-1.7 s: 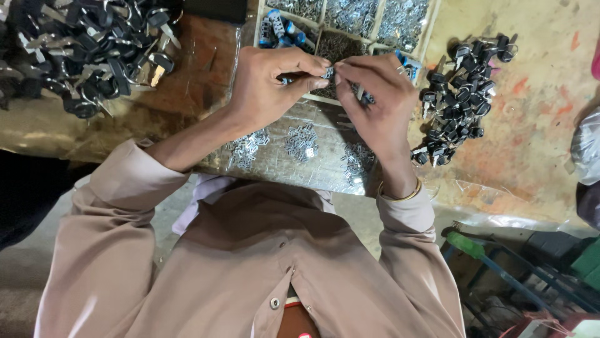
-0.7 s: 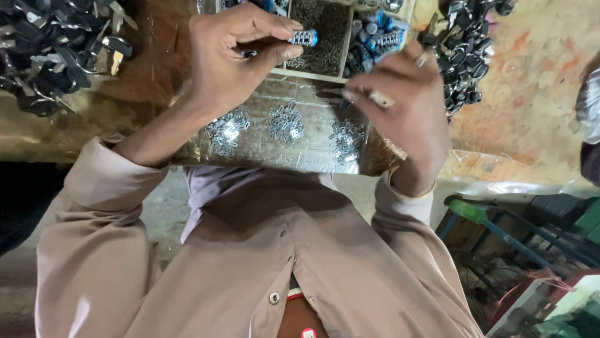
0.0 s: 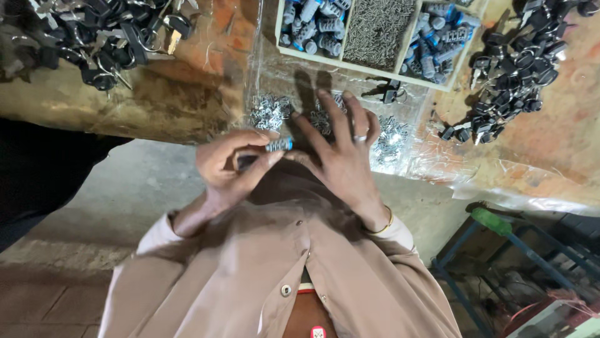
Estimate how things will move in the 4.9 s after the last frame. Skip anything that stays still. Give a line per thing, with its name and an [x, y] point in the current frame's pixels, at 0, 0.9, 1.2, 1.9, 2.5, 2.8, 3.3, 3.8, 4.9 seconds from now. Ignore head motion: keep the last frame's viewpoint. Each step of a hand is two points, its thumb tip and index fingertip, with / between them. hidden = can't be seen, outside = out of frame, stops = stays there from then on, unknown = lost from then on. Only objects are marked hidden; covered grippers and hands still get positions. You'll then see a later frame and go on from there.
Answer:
grey lock cylinder with blue end: [279, 145] [302, 154] [305, 152] [301, 154] [308, 151] [311, 151] [306, 150] [305, 149] [307, 154]
left hand: [274, 150]/[265, 135] [297, 161]/[294, 148] [300, 161]/[297, 148] [296, 162]/[291, 150] [300, 161]/[299, 148] [304, 162]/[303, 149] [301, 160]/[297, 147] [300, 158]/[295, 146] [302, 164]/[298, 151]
right hand: [292, 156]/[302, 123] [326, 155]/[327, 146] [315, 158]/[325, 140] [337, 172]/[345, 161] [314, 158]/[325, 153] [319, 160]/[322, 154] [329, 164]/[345, 144] [333, 169]/[331, 163] [347, 169]/[354, 159]

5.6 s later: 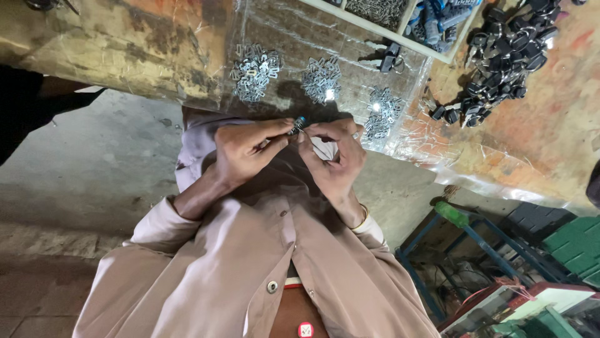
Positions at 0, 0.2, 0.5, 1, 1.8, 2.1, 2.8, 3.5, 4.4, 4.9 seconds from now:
grey lock cylinder with blue end: [297, 126] [296, 128] [292, 125] [294, 124] [301, 129] [298, 128] [305, 122] [300, 129] [384, 81] hidden
black-headed keys on a ring: [389, 57] [389, 57] [389, 57] [389, 57] [389, 57] [389, 57] [389, 57] [418, 97] hidden hidden
left hand: [287, 136]/[286, 121] [290, 139]/[288, 128] [286, 135]/[281, 120] [287, 134]/[284, 118] [290, 139]/[292, 127] [291, 136]/[289, 121] [289, 135]/[296, 123] [299, 135]/[299, 119] [304, 151]/[299, 126] [304, 139]/[304, 126]
right hand: [301, 135]/[313, 129] [304, 135]/[311, 125] [314, 141]/[324, 131] [302, 137]/[308, 131] [329, 127]/[326, 115] [326, 140]/[338, 125] [304, 137]/[315, 121] [399, 95]/[418, 89] [438, 81]/[425, 61] unknown

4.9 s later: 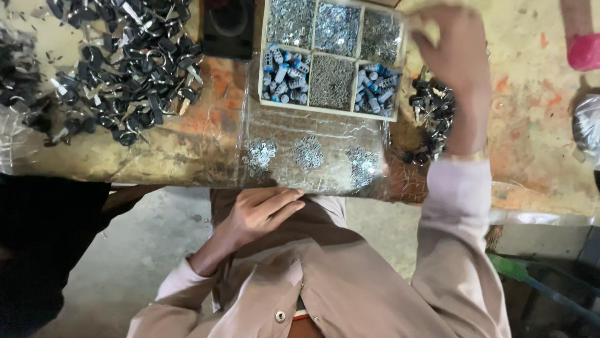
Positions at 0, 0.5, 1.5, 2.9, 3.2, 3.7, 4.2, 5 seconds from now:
black-headed keys on a ring: [415, 157] [425, 160] [366, 131] [357, 134] stops
left hand: [300, 204]/[297, 193] [323, 143]/[328, 129] [337, 92]/[335, 79] [323, 96]/[323, 79] [323, 99]/[322, 82] stops

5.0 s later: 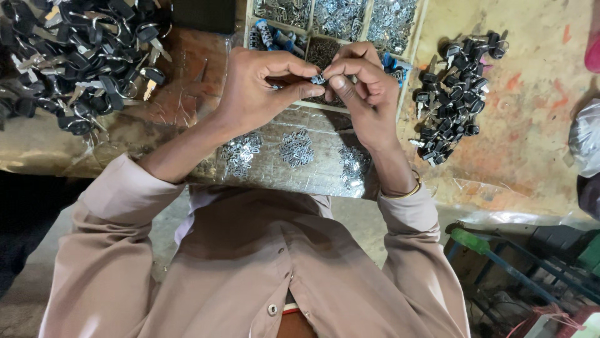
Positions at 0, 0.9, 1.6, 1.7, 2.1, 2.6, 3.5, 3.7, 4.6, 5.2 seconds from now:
right hand: [331, 78]/[328, 74] [340, 77]/[342, 69] [329, 79]/[329, 71] [330, 80]/[329, 72] [327, 83]/[327, 73] [332, 79]/[333, 70] [340, 70]/[347, 69] [340, 67]/[348, 66] [332, 71]/[334, 65] [332, 72]/[334, 65]

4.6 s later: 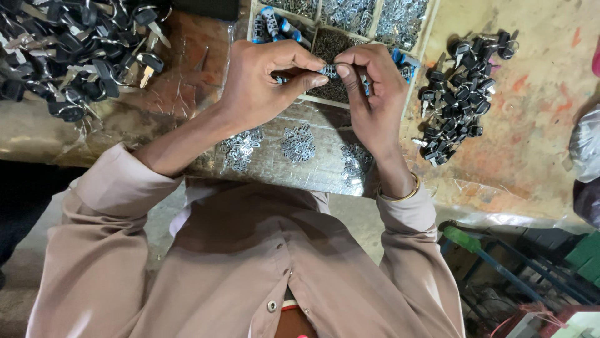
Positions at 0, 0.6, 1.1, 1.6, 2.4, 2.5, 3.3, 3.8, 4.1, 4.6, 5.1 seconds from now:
grey lock cylinder with blue end: [329, 70] [328, 70] [325, 70] [327, 73] [330, 67] [331, 68] [235, 167] [271, 182] [284, 180] stops
left hand: [322, 78]/[318, 63] [322, 78]/[318, 64] [320, 78]/[317, 64] [319, 79]/[317, 64] [320, 75]/[315, 59] [323, 74]/[317, 61] [231, 175]/[222, 162] [266, 189]/[262, 178] [279, 189]/[275, 178] stops
right hand: [340, 66]/[342, 59] [339, 67]/[342, 60] [335, 70]/[337, 64] [339, 78]/[338, 64] [367, 124]/[371, 115] [358, 133]/[366, 122] [257, 180]/[268, 147] [297, 192]/[297, 188] [302, 187]/[305, 182] [301, 190]/[300, 180] [313, 196]/[318, 185]

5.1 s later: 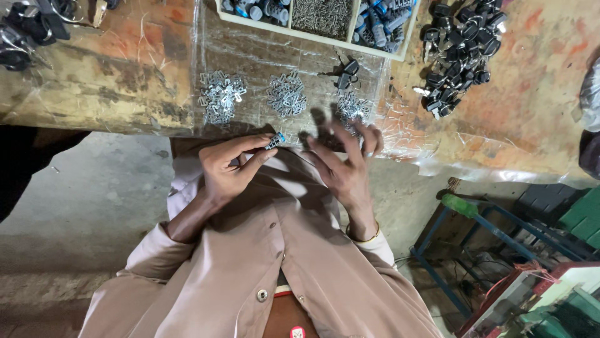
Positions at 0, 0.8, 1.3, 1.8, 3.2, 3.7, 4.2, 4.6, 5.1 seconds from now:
grey lock cylinder with blue end: [275, 142] [277, 140] [271, 140] [269, 139] [233, 133] [269, 137] stops
left hand: [269, 150]/[264, 140] [271, 150]/[267, 138] [267, 150]/[262, 138] [264, 149]/[258, 137] [230, 145]/[220, 134] [262, 147]/[256, 136] stops
right hand: [308, 156]/[312, 142] [288, 146]/[300, 131] [286, 148]/[292, 128] [295, 153]/[296, 137] [255, 132]/[260, 105] [293, 146]/[294, 141] [281, 151]/[283, 141] [312, 126]/[329, 104] [307, 153]/[312, 143]

